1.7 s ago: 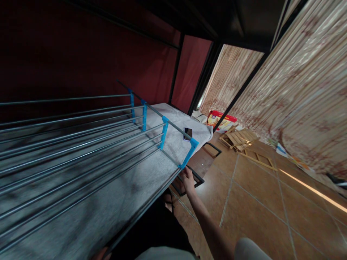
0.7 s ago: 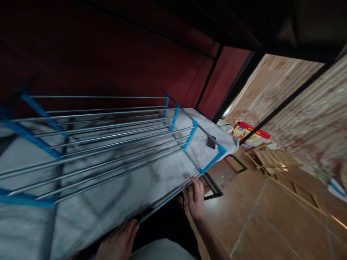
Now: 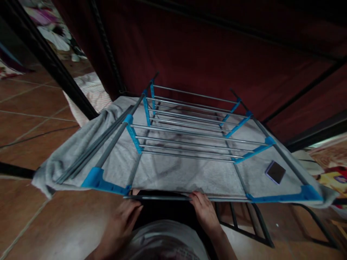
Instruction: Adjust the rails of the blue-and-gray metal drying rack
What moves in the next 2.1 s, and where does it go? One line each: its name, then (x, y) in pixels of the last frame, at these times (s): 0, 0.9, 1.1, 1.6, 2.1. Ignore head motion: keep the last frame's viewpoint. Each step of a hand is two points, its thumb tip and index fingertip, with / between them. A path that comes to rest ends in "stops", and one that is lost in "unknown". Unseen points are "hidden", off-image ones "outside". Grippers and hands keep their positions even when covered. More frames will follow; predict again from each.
left hand: (141, 209)/(141, 207) (127, 200)/(130, 193) (128, 200)/(130, 194) (128, 196)/(130, 190) (127, 196)/(130, 190)
right hand: (193, 204)/(187, 198) (192, 206)/(186, 197) (184, 205)/(177, 196) (170, 200)/(161, 192) (169, 200)/(161, 192)

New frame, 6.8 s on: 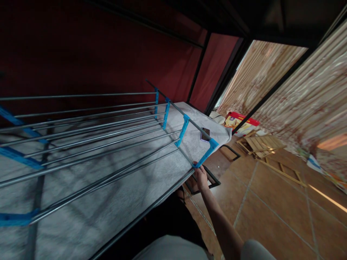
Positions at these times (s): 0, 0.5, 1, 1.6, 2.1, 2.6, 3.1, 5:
blue-and-gray metal drying rack: (108, 147) (107, 146) (113, 156) (115, 154) (115, 154) (115, 152) (114, 153) (113, 155)
gray metal rod: (144, 214) (141, 216) (141, 215) (140, 217) (141, 216) (141, 215) (137, 218) (137, 218)
right hand: (196, 168)/(194, 164) (194, 171)/(193, 164) (158, 205)/(152, 196) (137, 224)/(128, 225) (137, 225)/(127, 226) (137, 226)/(128, 226) (131, 209)/(123, 204) (112, 177)/(101, 177)

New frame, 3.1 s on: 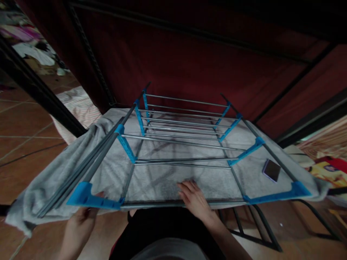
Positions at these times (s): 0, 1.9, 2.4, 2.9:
left hand: (102, 202)/(105, 196) (138, 156)/(136, 155) unknown
right hand: (180, 193)/(176, 185) (174, 160)/(169, 156) stops

